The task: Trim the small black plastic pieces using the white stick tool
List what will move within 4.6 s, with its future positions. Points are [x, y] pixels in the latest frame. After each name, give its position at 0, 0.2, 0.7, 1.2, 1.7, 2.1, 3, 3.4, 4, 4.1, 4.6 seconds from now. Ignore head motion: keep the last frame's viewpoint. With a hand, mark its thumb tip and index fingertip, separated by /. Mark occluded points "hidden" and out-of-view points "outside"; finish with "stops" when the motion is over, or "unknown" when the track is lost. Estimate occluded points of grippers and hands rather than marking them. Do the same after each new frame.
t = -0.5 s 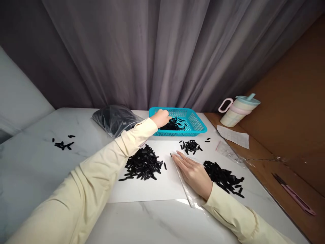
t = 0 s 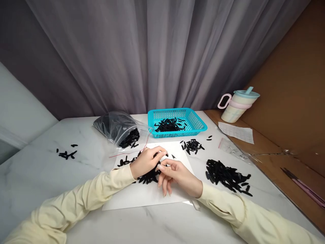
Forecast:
small black plastic piece: [158, 168] [160, 167] [160, 168] [161, 163] [158, 177] [160, 175] [159, 172] stops
left hand: [165, 151]/[168, 155] [167, 127]/[169, 129] [165, 120]/[166, 119] [175, 139]/[176, 144] [163, 167]/[165, 169] [157, 171]/[155, 175] [156, 169]/[156, 172] stops
right hand: [159, 165]/[161, 171] [162, 161]/[161, 169] [161, 164]/[162, 169] [165, 159]/[161, 168] [158, 177]/[160, 187] [158, 178]/[162, 187] [160, 174]/[157, 178] [160, 176]/[161, 178] stops

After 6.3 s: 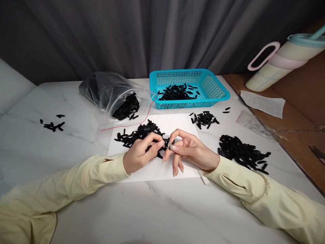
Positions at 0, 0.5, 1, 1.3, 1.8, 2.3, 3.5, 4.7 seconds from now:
small black plastic piece: [164, 142] [170, 146] [169, 144] [167, 143] [167, 143] [167, 143] [167, 144] [168, 149]
left hand: [161, 143]/[161, 146] [164, 148]/[167, 148] [164, 146]/[163, 148] [163, 146]/[162, 147] [163, 146]/[164, 146] [163, 144]/[162, 148] [162, 145]/[161, 151] [168, 155]/[164, 160]
right hand: [172, 146]/[173, 143] [171, 149]/[181, 148] [172, 147]/[169, 144] [172, 142]/[174, 145] [172, 143]/[176, 146] [172, 143]/[177, 148] [171, 141]/[171, 153] [168, 141]/[173, 154]

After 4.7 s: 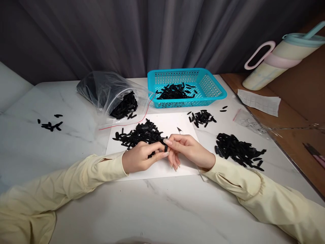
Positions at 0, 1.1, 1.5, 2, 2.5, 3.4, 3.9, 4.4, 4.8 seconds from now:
white stick tool with dark blade tip: [191, 154] [191, 154] [191, 154] [191, 154] [191, 154] [194, 154] [210, 141] [211, 132] [224, 131]
left hand: [166, 153]/[162, 158] [166, 151]/[163, 158] [166, 154]/[166, 158] [162, 146]/[166, 151] [161, 145]/[165, 152] [161, 143]/[159, 154] [160, 142]/[157, 152] [160, 143]/[159, 153] [160, 143]/[160, 153]
right hand: [165, 140]/[171, 152] [167, 162]/[163, 150] [167, 148]/[164, 150] [169, 138]/[175, 146] [170, 141]/[176, 150] [189, 144]/[184, 134] [208, 132]/[210, 129] [185, 140]/[197, 161] [182, 142]/[186, 146]

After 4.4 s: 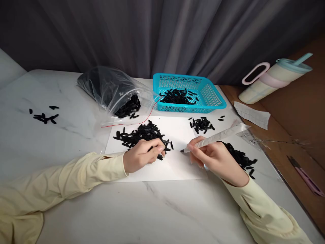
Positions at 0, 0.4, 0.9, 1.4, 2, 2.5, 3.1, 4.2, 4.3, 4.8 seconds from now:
white stick tool with dark blade tip: [213, 139] [226, 140] [202, 145] [203, 148] [206, 147] [209, 146] [216, 150] [227, 187] [223, 195] [213, 201]
left hand: [164, 146]/[161, 156] [164, 146]/[162, 156] [164, 146]/[162, 157] [164, 148]/[162, 158] [164, 149]/[161, 157] [166, 153]/[167, 158] stops
right hand: [189, 145]/[198, 166] [186, 147]/[189, 151] [180, 156]/[184, 160] [179, 151]/[187, 157] [181, 149]/[186, 154] [181, 146]/[188, 153] [181, 148]/[190, 157] [176, 156]/[179, 165] [176, 157]/[173, 162] [177, 159]/[170, 156]

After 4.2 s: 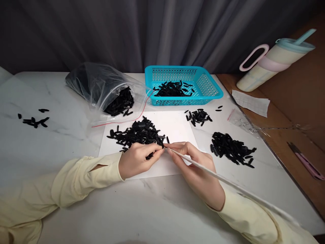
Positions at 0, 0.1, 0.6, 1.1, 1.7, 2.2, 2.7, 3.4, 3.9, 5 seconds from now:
white stick tool with dark blade tip: [223, 180] [219, 188] [209, 194] [225, 181] [226, 167] [227, 186] [212, 139] [223, 145] [232, 162] [217, 191]
right hand: [171, 151]/[174, 160] [171, 152]/[168, 157] [172, 153]/[164, 151] [172, 151]/[170, 154] [173, 150]/[183, 161] [174, 151]/[173, 157] [175, 146]/[188, 153] [176, 146]/[187, 154] [174, 150]/[184, 161] [176, 153]/[170, 155]

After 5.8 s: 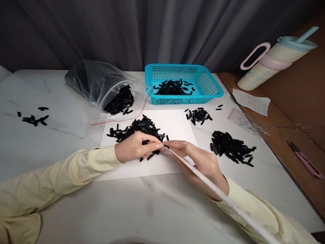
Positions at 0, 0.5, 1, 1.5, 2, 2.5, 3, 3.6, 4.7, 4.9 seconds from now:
white stick tool with dark blade tip: [221, 195] [233, 179] [229, 163] [229, 159] [234, 150] [214, 139] [194, 152] [183, 152] stops
small black plastic piece: [166, 146] [166, 145] [165, 146] [166, 147] [166, 146] [173, 91] hidden hidden hidden hidden
small black plastic piece: hidden hidden hidden hidden hidden hidden hidden [149, 146] [176, 119] [176, 120]
left hand: [163, 145]/[165, 152] [162, 145]/[165, 153] [162, 146]/[164, 152] [162, 146]/[163, 153] [162, 145]/[165, 152] [171, 93]/[170, 99] [178, 77]/[174, 92] [169, 117]/[157, 126] [159, 130]/[156, 133] [164, 140]/[169, 137]
right hand: [175, 153]/[172, 157] [174, 150]/[180, 159] [171, 149]/[183, 159] [172, 151]/[185, 160] [178, 143]/[193, 154] [182, 128]/[175, 133] [186, 133]/[177, 125] [153, 148]/[159, 159] [179, 119]/[182, 129] [179, 119]/[181, 129]

